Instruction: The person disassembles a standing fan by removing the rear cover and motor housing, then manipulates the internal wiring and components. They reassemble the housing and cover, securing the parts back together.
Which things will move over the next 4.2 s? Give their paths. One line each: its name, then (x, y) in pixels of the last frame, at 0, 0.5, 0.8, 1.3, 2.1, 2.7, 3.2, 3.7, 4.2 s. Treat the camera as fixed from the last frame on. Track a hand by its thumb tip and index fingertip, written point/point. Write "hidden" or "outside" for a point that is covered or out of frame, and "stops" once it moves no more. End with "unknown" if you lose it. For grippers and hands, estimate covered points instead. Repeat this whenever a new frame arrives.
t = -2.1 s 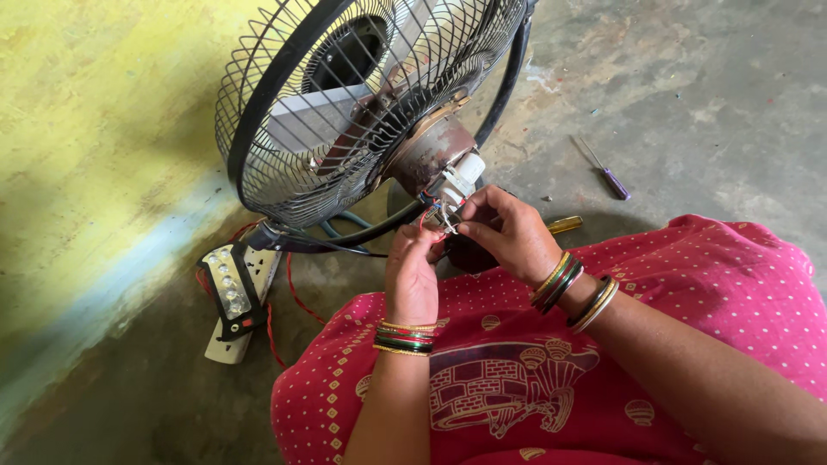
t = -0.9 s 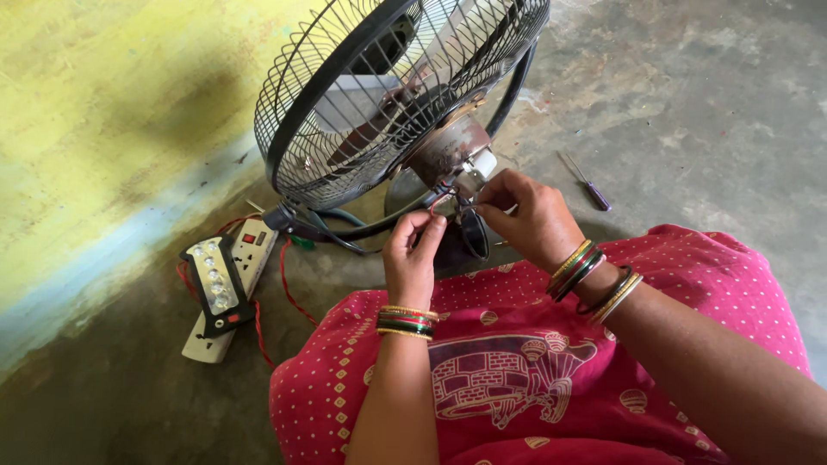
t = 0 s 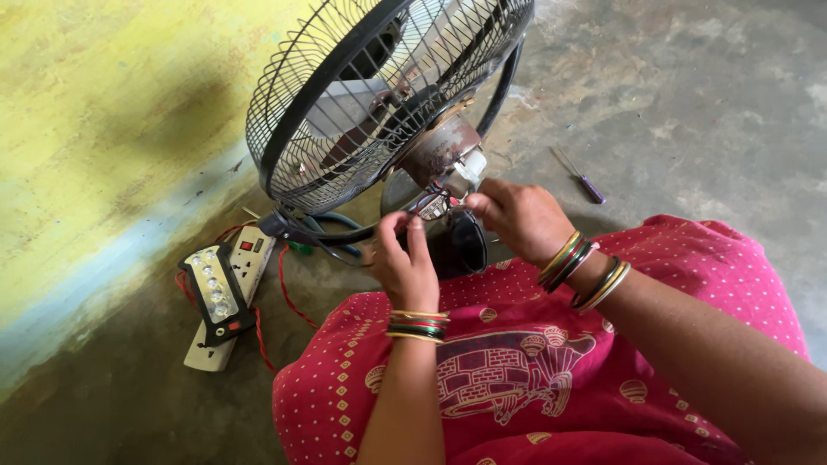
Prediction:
black table fan with wire cage: (390, 110) (383, 118) (383, 121) (371, 122) (380, 117) stops
black plastic motor cover: (457, 244) (457, 244) (457, 244) (481, 245) (481, 233) (478, 236) (471, 244) (475, 234) (483, 229)
left hand: (421, 220)/(407, 215) (428, 225)/(425, 224) (421, 229)/(419, 232) (405, 233)/(412, 231) (440, 256)/(431, 239) (431, 254)/(432, 245) (454, 252)/(436, 232) (428, 240)/(420, 231) (422, 251)/(422, 241)
right hand: (471, 199)/(484, 207) (518, 205)/(519, 213) (508, 217)/(503, 217) (507, 204)/(483, 215) (524, 209)/(501, 200) (522, 215)/(495, 209) (510, 228)/(492, 210) (516, 221)/(497, 205) (521, 213)/(503, 203)

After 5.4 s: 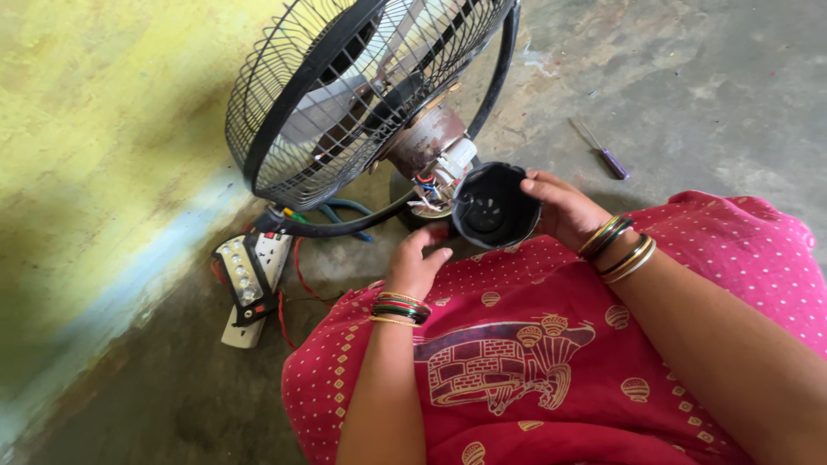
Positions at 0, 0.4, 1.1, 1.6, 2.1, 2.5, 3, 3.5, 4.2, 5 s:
black plastic motor cover: (495, 205) (488, 214) (483, 224) (481, 224) (489, 221) (496, 214) (495, 214) (493, 213) (487, 214) (477, 221)
thin black fan cord: (355, 289) (361, 288) (340, 295) (340, 295) (340, 295) (347, 292) (346, 291) (348, 288) (455, 201) (476, 200)
left hand: (447, 249)/(438, 229) (432, 239)/(437, 229) (458, 239)/(435, 213) (492, 266)/(461, 199) (461, 259)/(437, 198) (425, 242)/(432, 231) (419, 236)/(421, 230) (452, 234)/(436, 200) (460, 241)/(443, 207) (447, 225)/(435, 206)
right hand: (528, 183)/(510, 183) (519, 198)/(506, 189) (515, 210)/(501, 187) (517, 197)/(499, 192) (521, 195)/(505, 181) (530, 184)/(511, 176) (530, 184)/(511, 174) (529, 184)/(511, 179) (469, 226)/(466, 206) (493, 211)/(490, 195)

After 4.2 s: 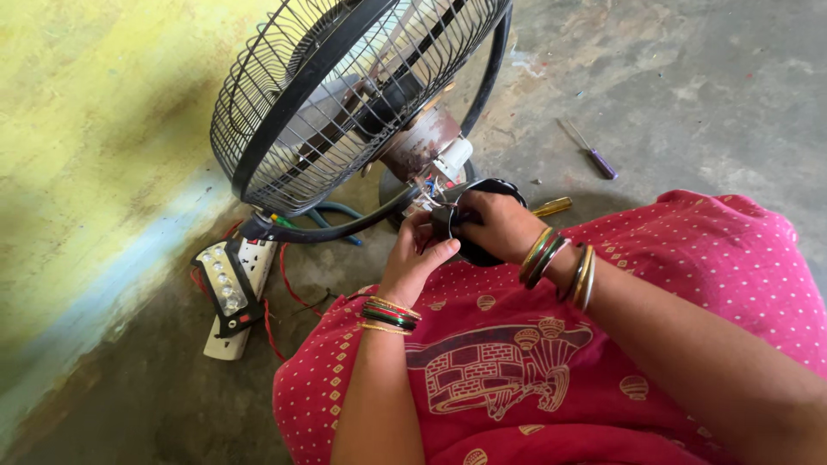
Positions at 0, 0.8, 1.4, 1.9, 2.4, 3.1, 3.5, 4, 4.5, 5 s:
black plastic motor cover: (478, 217) (466, 224) (477, 226) (472, 217) (480, 227) (471, 231) (466, 229) (465, 226) (435, 216) (476, 249)
thin black fan cord: (446, 204) (469, 202) (515, 148) (513, 157) (521, 134) (527, 122) (542, 124) (561, 101) (570, 99) (543, 120)
left hand: (452, 244)/(433, 210) (439, 228)/(425, 209) (429, 228)/(423, 211) (434, 231)/(427, 215) (435, 230)/(426, 216) (430, 228)/(422, 214) (439, 232)/(429, 218) (425, 230)/(415, 219) (402, 226)/(395, 226) (463, 202)/(484, 194)
right hand: (460, 228)/(456, 209) (485, 213)/(482, 197) (539, 142)/(549, 124) (454, 237)/(453, 228) (522, 213)/(521, 208) (500, 225)/(498, 223) (478, 239)/(474, 232) (504, 222)/(488, 217) (556, 167)/(539, 160) (543, 260)/(522, 244)

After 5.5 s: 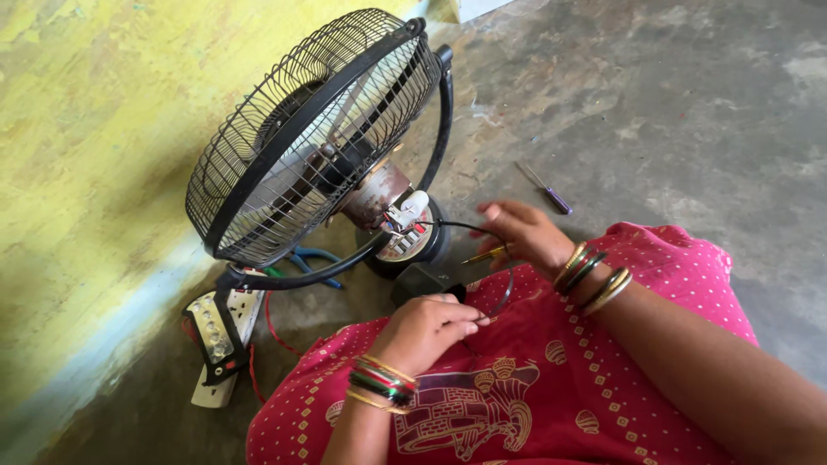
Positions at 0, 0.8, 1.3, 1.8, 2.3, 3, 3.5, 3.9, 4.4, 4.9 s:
thin black fan cord: (504, 252) (424, 248) (419, 254) (425, 261) (426, 263) (427, 263) (430, 264) (425, 267) (419, 262) (418, 267)
left hand: (470, 327)/(475, 320) (405, 260)/(407, 256) (419, 262)/(417, 257) (425, 268)/(421, 259) stops
right hand: (493, 213)/(479, 212) (434, 251)/(434, 240) (431, 258)/(428, 249) (438, 257)/(437, 252) (439, 258)/(434, 255) (447, 268)/(442, 266) (447, 267)/(439, 260) (452, 281)/(448, 275) (439, 273)/(437, 271) (440, 274)/(436, 265)

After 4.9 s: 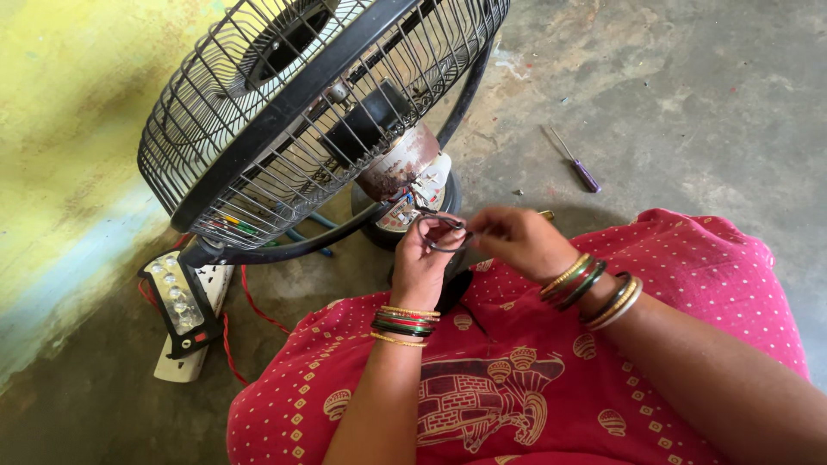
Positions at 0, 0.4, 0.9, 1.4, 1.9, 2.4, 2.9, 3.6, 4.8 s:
black plastic motor cover: (454, 288) (454, 288) (454, 288) (454, 288) (454, 288) (454, 288) (454, 288) (447, 291) (401, 340)
thin black fan cord: (446, 232) (459, 213) (450, 211) (445, 216) (480, 197) (461, 216) (567, 216) (579, 216) (491, 241)
left hand: (460, 233)/(455, 223) (452, 227)/(442, 222) (439, 230)/(432, 223) (446, 232)/(437, 224) (437, 229)/(429, 222) (444, 233)/(439, 227) (423, 239)/(424, 231) (450, 275)/(423, 237) (452, 226)/(459, 211)
right hand: (472, 244)/(466, 233) (484, 195)/(472, 202) (475, 202)/(480, 199) (471, 204)/(452, 190) (518, 183)/(528, 186) (479, 209)/(485, 206) (590, 147)/(582, 141) (594, 143)/(591, 141) (514, 241)/(506, 240)

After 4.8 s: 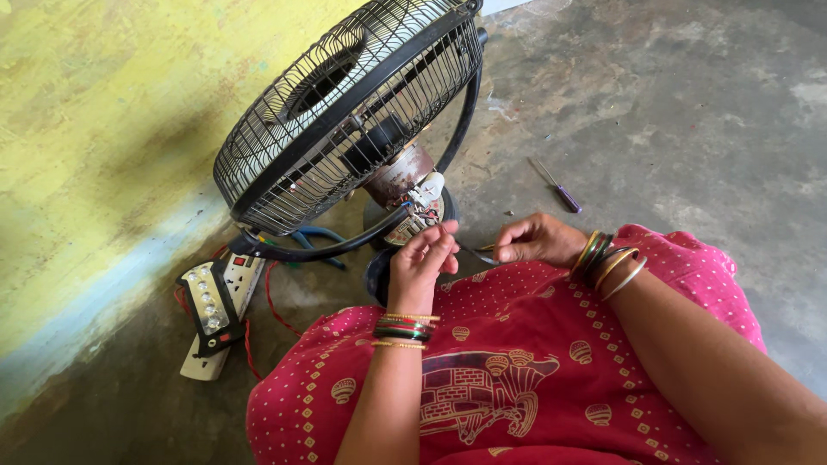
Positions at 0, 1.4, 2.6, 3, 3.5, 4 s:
thin black fan cord: (481, 256) (458, 257) (457, 260) (455, 261) stops
left hand: (446, 239)/(452, 228) (424, 257)/(426, 240) (407, 249)/(414, 253) (426, 263)/(426, 261) (422, 255)/(417, 270) (420, 257)/(417, 286)
right hand: (501, 257)/(495, 258) (476, 268)/(469, 265) stops

